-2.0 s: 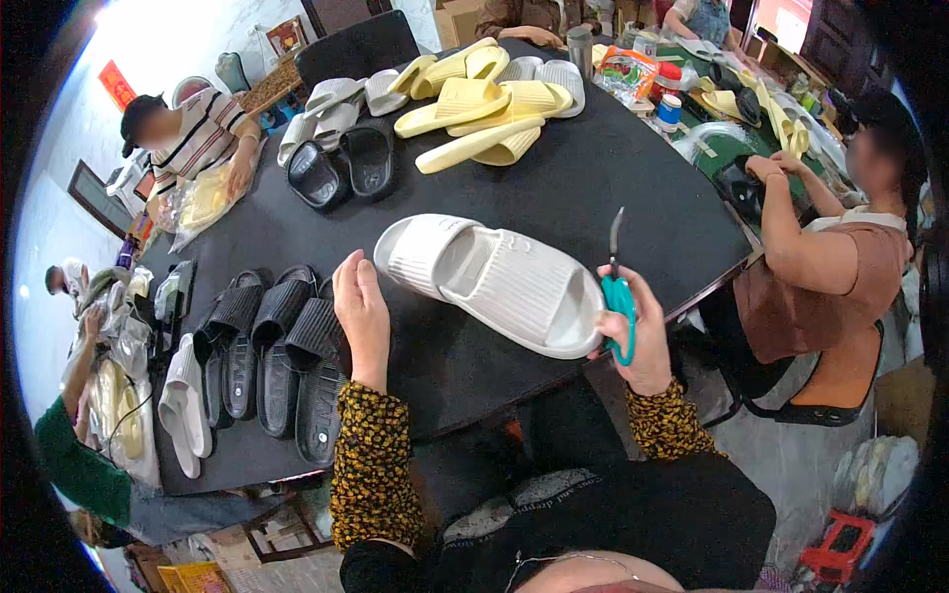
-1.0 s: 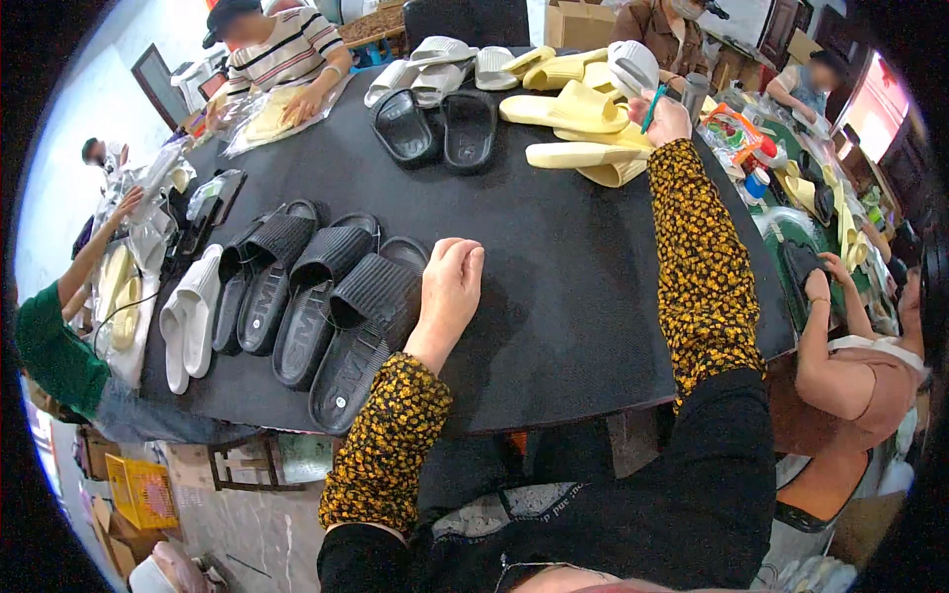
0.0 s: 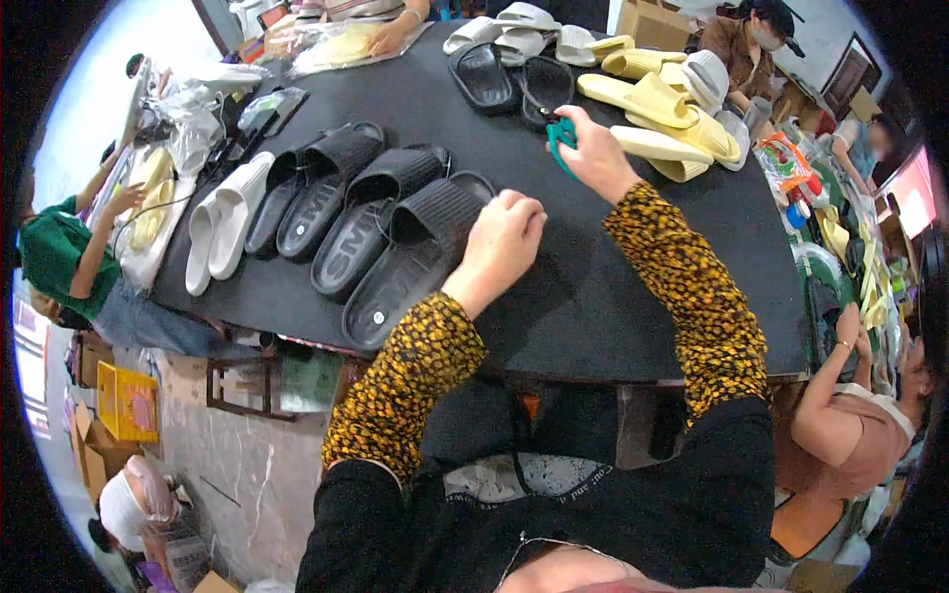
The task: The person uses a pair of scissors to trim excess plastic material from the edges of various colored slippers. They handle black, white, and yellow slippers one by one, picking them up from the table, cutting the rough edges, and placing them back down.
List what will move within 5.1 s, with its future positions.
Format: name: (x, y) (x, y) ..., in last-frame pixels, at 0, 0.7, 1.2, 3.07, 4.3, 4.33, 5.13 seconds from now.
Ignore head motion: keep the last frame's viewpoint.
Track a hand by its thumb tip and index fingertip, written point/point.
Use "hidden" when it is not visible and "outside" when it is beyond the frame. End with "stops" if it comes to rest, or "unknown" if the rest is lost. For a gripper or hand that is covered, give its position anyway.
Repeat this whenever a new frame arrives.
teal-handled scissors: (558, 127) (507, 60) (537, 51) (706, 293) (632, 327) (632, 325) (631, 349)
pair of black slippers: (512, 83) (509, 74) (498, 64) (787, 251) stops
pair of black ribbed slippers: (397, 239) (397, 239) (397, 239) (480, 276) (532, 299) (532, 299) (527, 284)
left hand: (540, 217)/(537, 213) (546, 277)/(540, 267) (544, 264)/(543, 253) (461, 247)/(468, 222) (471, 287)/(472, 220) (472, 289)/(471, 221) (485, 314)/(503, 283)
right hand: (556, 140)/(560, 113) (497, 65)/(529, 49) (532, 58)/(549, 42) (689, 294)/(707, 256) (616, 349)/(634, 311) (616, 349)/(634, 310) (621, 373)/(639, 329)

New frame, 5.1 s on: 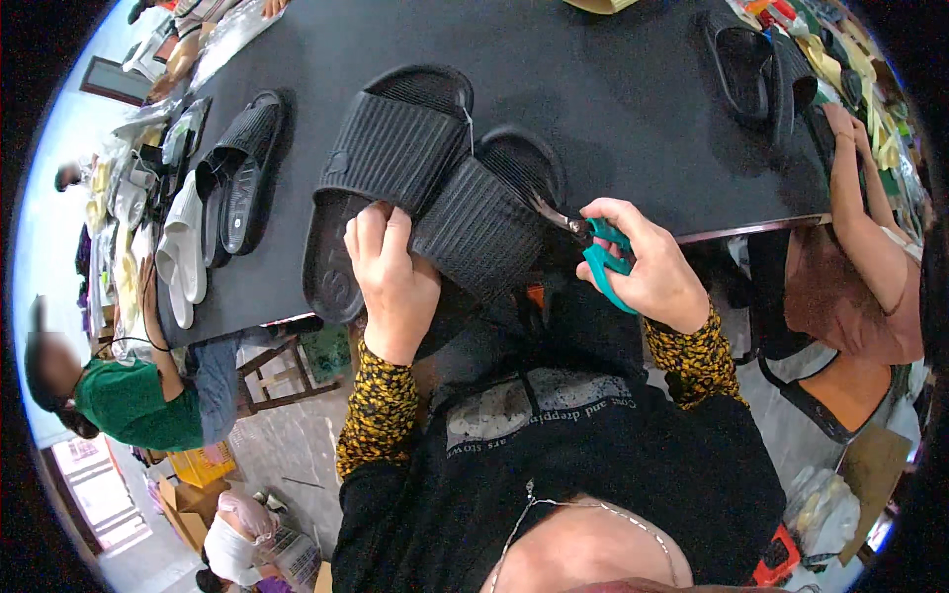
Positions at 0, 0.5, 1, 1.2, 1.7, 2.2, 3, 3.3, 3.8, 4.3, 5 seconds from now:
teal-handled scissors: (587, 237) (571, 245) (576, 233) (575, 212) (568, 205) (566, 192) (561, 279) (556, 270) (594, 261) (644, 204) (585, 84)
pair of black ribbed slippers: (430, 200) (420, 207) (425, 204) (419, 204) (432, 213) (446, 212) (442, 211) (422, 215) (407, 227) (484, 143) (500, 151)
left hand: (405, 247)/(406, 208) (407, 266)/(392, 239) (414, 268)/(405, 245) (417, 280)/(419, 253) (435, 297)/(439, 273) (446, 295)/(448, 281) (438, 289)/(441, 266) (442, 297)/(445, 275) (448, 251)/(441, 214) (507, 97)/(493, 77) (463, 86)/(464, 90)
right hand: (585, 268)/(590, 210) (574, 270)/(576, 220) (575, 257)/(578, 212) (580, 238)/(582, 190) (580, 227)/(579, 171) (576, 219)/(575, 166) (572, 325)/(520, 298) (563, 305)/(517, 284) (594, 303)/(560, 255) (629, 243)/(615, 176) (574, 93)/(566, 58)

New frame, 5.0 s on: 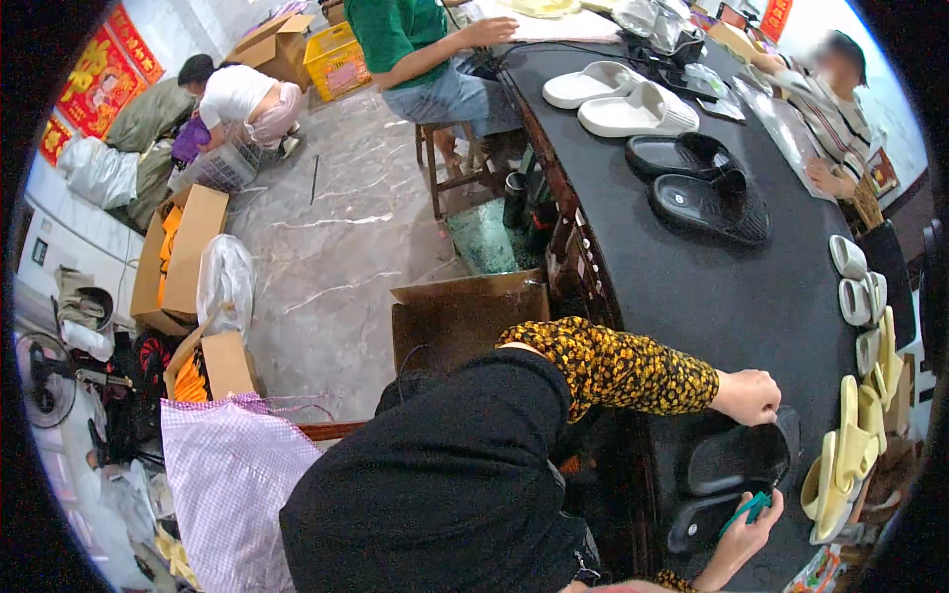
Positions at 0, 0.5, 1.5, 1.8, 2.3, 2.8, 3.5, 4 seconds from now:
teal-handled scissors: (759, 504) (779, 502) outside outside (791, 513) (759, 455) (754, 452) (763, 455)
pair of black ribbed slippers: (737, 474) (742, 485) (746, 582) outside outside stops
pair of black ribbed slippers: (698, 187) (698, 187) (698, 187) (698, 187) (698, 187) (698, 187) (703, 193) (717, 245)
left hand: (770, 420)/(764, 415) (755, 445)/(755, 441) (759, 417)/(756, 420) (759, 418)/(755, 420) (760, 417)/(756, 419) (761, 311)/(761, 311) (711, 186)/(700, 162) (731, 229)/(721, 214)
right hand: (754, 498)/(777, 488) (775, 491)/(797, 489) outside outside (786, 505)/(804, 492) (752, 448)/(759, 432) (745, 445)/(752, 429) (758, 447)/(760, 431)

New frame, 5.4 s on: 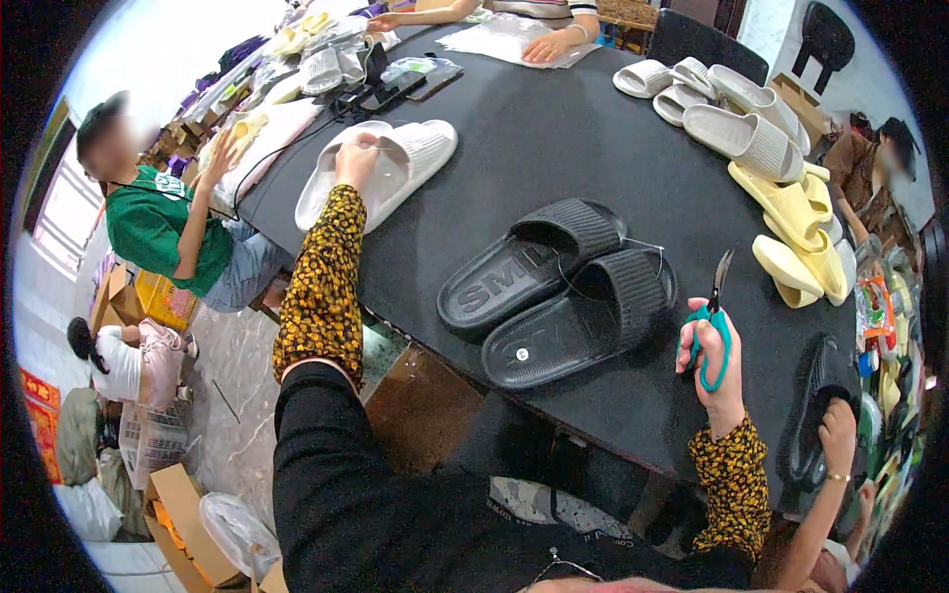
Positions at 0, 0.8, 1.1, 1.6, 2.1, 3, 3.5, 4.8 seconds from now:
teal-handled scissors: (712, 316) (710, 312) (701, 309) (702, 312) (710, 309) (710, 307) (710, 309) (647, 355)
pair of black ribbed slippers: (560, 292) (560, 292) (560, 292) (574, 295) (581, 315) (570, 297) (569, 289) (539, 293)
pair of white slippers: (377, 173) (472, 206) (461, 200) stops
left hand: (380, 146)/(376, 141) (472, 185)/(470, 150) (562, 280)/(554, 245) (570, 290)/(555, 276) (571, 280)/(584, 291) (599, 285)/(572, 250) (598, 278)/(585, 261) (507, 303)/(517, 267)
right hand: (703, 318)/(693, 304) (696, 316)/(689, 299) (688, 321)/(684, 296) (689, 320)/(683, 300) (696, 314)/(689, 292) (702, 309)/(692, 289) (701, 312)/(695, 289) (639, 380)/(652, 339)

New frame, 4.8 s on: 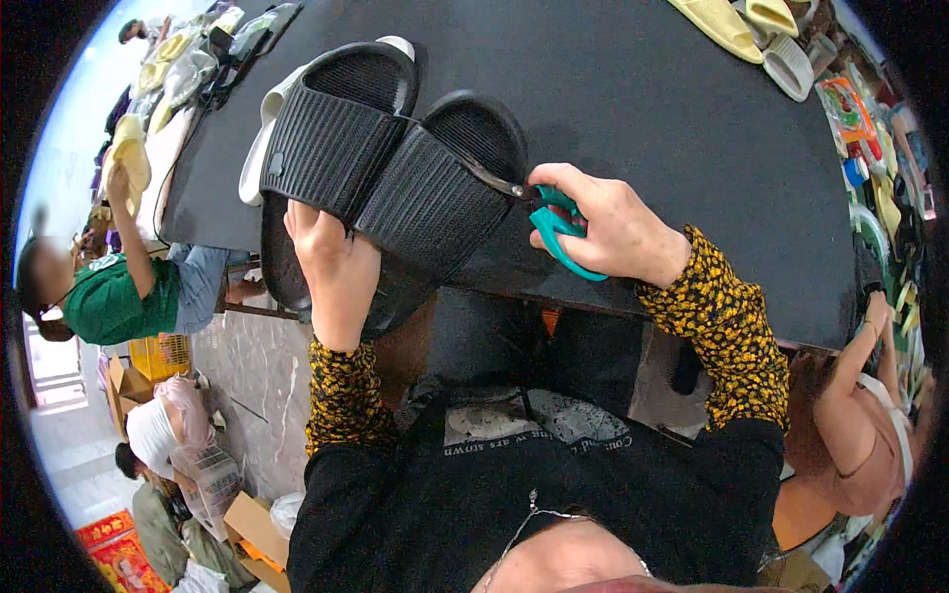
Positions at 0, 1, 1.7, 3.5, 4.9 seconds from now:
teal-handled scissors: (537, 202) (569, 168) (594, 164) (669, 123) (633, 125)
pair of black ribbed slippers: (385, 181) (418, 181) (432, 185) (724, 105) (724, 156)
pair of white slippers: (276, 126) (276, 126) (276, 126) (276, 126) (314, 131)
left hand: (359, 206)/(345, 166) (397, 250)/(400, 226) (451, 258)/(446, 236) (704, 61)/(677, 68) (318, 118)/(291, 128)
right hand: (540, 235)/(535, 181) (570, 192)/(573, 143) (593, 180)/(596, 131) (671, 145)/(618, 100) (638, 102)/(614, 105)

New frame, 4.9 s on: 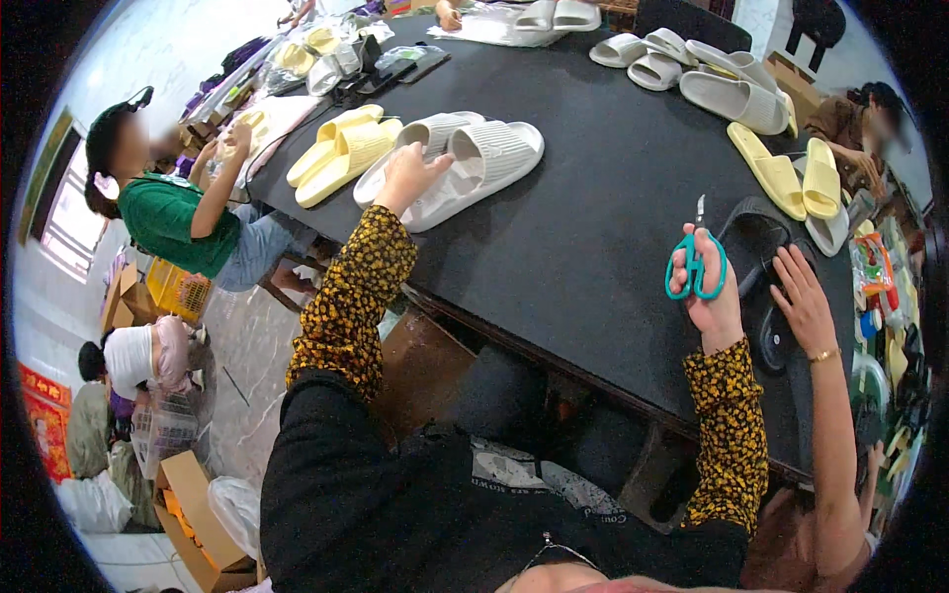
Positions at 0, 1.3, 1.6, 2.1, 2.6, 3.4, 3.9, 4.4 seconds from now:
teal-handled scissors: (697, 248) (703, 249) (704, 247) (700, 248) (678, 247) (638, 283) stops
pair of white slippers: (451, 166) (500, 307) (494, 309) (512, 285) (587, 280) (503, 224) (526, 224) (541, 230)
left hand: (455, 158)/(425, 155) (587, 274)/(585, 257) (590, 282)/(581, 239) (564, 292)/(559, 228) (540, 286)/(552, 252) (469, 250)/(475, 229) (480, 252)/(487, 229) (480, 250)/(489, 229)
right hand: (705, 230)/(687, 229) (697, 237)/(690, 227) (699, 234)/(692, 226) (690, 248)/(682, 236) (665, 256)/(658, 238) (626, 312)/(635, 261) (622, 315)/(634, 272) (624, 306)/(636, 272)

